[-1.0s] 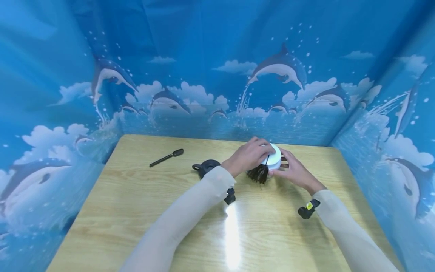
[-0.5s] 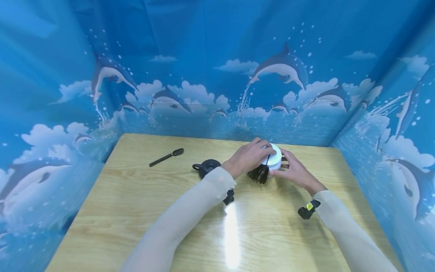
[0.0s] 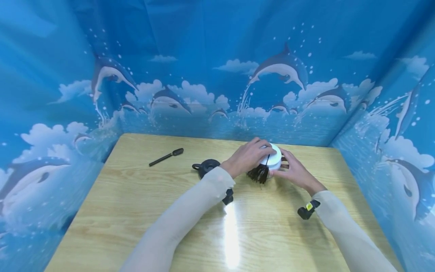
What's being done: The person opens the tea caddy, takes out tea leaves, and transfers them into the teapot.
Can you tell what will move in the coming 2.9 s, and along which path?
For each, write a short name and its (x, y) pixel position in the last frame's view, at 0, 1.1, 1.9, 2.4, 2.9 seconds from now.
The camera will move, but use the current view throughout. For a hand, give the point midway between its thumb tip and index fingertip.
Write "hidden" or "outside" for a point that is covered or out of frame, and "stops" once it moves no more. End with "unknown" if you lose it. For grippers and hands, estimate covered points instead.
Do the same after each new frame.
left hand: (271, 154) (275, 151) (276, 152) (275, 151) (262, 143)

